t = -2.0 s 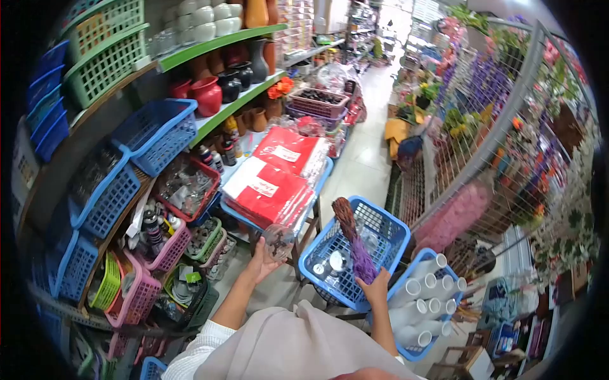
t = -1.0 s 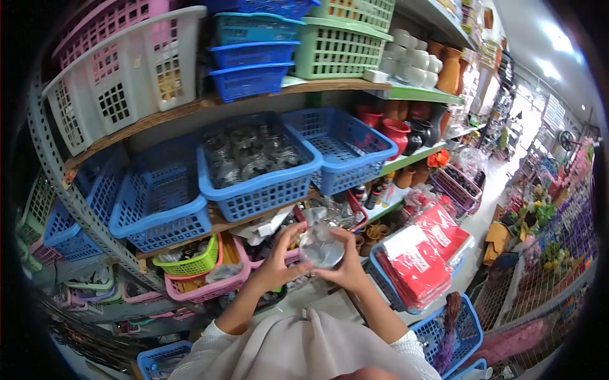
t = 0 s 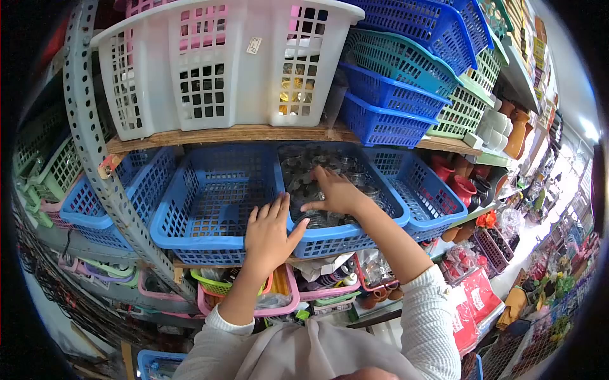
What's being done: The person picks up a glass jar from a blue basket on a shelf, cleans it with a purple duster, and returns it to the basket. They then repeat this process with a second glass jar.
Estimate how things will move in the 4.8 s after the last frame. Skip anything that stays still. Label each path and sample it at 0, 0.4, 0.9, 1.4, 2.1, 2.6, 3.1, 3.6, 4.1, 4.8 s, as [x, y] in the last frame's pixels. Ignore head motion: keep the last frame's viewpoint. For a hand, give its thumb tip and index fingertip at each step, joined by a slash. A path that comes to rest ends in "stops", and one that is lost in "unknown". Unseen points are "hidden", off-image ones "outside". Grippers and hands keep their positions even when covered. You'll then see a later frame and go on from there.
clear glass jar: [319, 195] [318, 199] [313, 200] [314, 203] [340, 211] hidden hidden hidden hidden hidden
clear glass jar: hidden hidden hidden hidden hidden hidden hidden outside [466, 377] [460, 378]
left hand: [303, 221]/[284, 194] [303, 222]/[286, 195] [303, 222]/[286, 197] [303, 223]/[287, 198] [303, 223]/[293, 201] [412, 302]/[420, 299] outside outside outside/[465, 373] outside/[457, 373]
right hand: [303, 211]/[314, 176] [303, 213]/[316, 178] [303, 199]/[317, 177] [303, 211]/[311, 181] [333, 196]/[337, 183] [436, 334]/[433, 332] outside outside unknown

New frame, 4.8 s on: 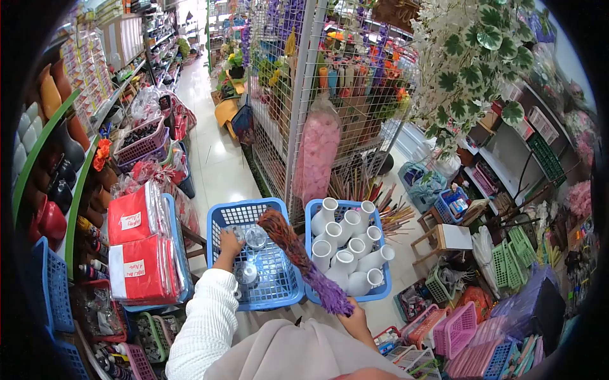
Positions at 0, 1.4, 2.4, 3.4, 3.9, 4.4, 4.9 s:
purple and brown duster: [306, 266] [255, 277] [263, 282] [255, 277] [252, 292] [264, 269] [251, 285]
clear glass jar: [233, 236] [188, 275] [190, 292] [178, 295] [176, 288] [174, 285] [187, 293]
left hand: [244, 242]/[231, 232] [174, 270]/[191, 257] [174, 286]/[192, 264] [158, 292]/[177, 270] [159, 291]/[180, 269] [161, 285]/[172, 263] [208, 289]/[195, 265]
right hand: [336, 312]/[343, 300] [313, 296]/[315, 283] [323, 301]/[322, 291] [315, 298]/[316, 286] [311, 304]/[310, 294] [322, 290]/[322, 281] [314, 298]/[315, 288]

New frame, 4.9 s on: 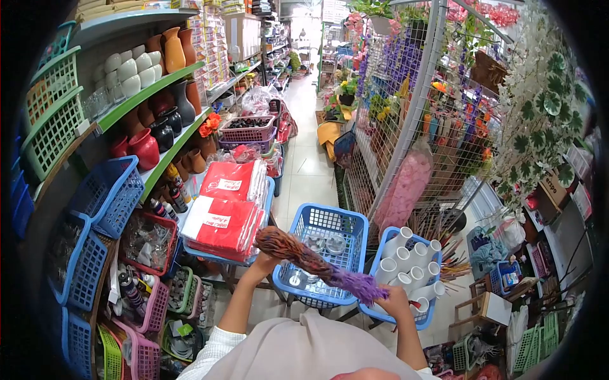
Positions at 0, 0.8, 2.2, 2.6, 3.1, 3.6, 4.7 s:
purple and brown duster: [324, 269] [329, 257] [287, 275] [274, 286] [274, 275] [276, 266] [268, 273]
clear glass jar: [271, 249] [281, 250] [232, 239] [214, 231] [210, 231] [229, 235] [226, 233]
left hand: [287, 256]/[284, 234] [280, 253]/[279, 236] [228, 247]/[232, 222] [217, 240]/[208, 217] [211, 234]/[207, 217] [209, 230]/[230, 221] [207, 228]/[234, 224]
right hand: [371, 297]/[375, 290] [367, 294]/[372, 290] [334, 316]/[344, 310] [329, 326]/[338, 318] [323, 320]/[331, 312] [323, 314]/[329, 307] [322, 321]/[330, 312]

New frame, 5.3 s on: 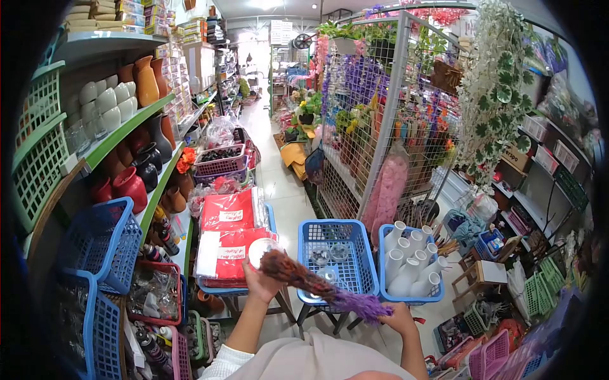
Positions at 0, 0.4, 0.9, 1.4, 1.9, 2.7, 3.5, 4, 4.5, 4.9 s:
purple and brown duster: [328, 290] [327, 263] [318, 262] [300, 277] stops
clear glass jar: [265, 256] [288, 265] [270, 273] [249, 287] [186, 348] hidden hidden hidden hidden hidden
left hand: [245, 257]/[274, 248] [271, 259]/[294, 255] [251, 271]/[276, 266] [227, 287]/[249, 276] [184, 358]/[173, 339] unknown
right hand: [375, 316]/[378, 309] [364, 297]/[368, 294] [339, 287]/[346, 282] [301, 281]/[309, 267] [204, 365]/[183, 338] unknown

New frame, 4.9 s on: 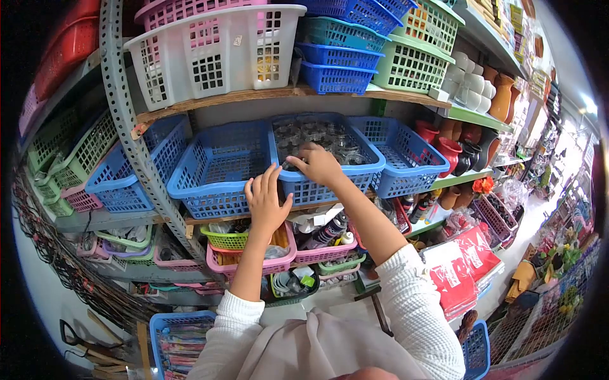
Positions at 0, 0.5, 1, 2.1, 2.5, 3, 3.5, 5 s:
purple and brown duster: [465, 329] [465, 329] [479, 341] outside outside outside outside outside
clear glass jar: [457, 364] [457, 364] [457, 364] [457, 364] [457, 365] [451, 375] [484, 357] [482, 345]
left hand: [289, 195]/[279, 168] [307, 200]/[298, 181] [433, 326]/[440, 324] [448, 366]/[453, 363] [446, 371]/[462, 360] outside/[459, 373] [489, 355]/[491, 350] [488, 344]/[486, 339]
right hand: [290, 161]/[300, 159] [386, 234]/[384, 233] [451, 362]/[448, 363] outside outside outside outside outside

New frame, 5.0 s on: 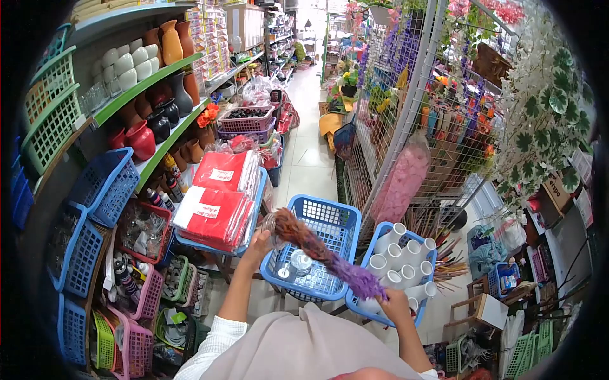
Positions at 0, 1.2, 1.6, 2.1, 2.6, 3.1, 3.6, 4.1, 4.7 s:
clear glass jar: [274, 229] [268, 229] [283, 242] [278, 252] [278, 253] [269, 241] [260, 235] [261, 232] [263, 230]
left hand: [266, 228]/[278, 219] [258, 233]/[272, 221] [275, 246]/[279, 232] [278, 256]/[280, 239] [275, 261]/[278, 234] [258, 248]/[263, 223] [248, 242]/[261, 227] [256, 236]/[257, 222] [254, 237]/[252, 221]

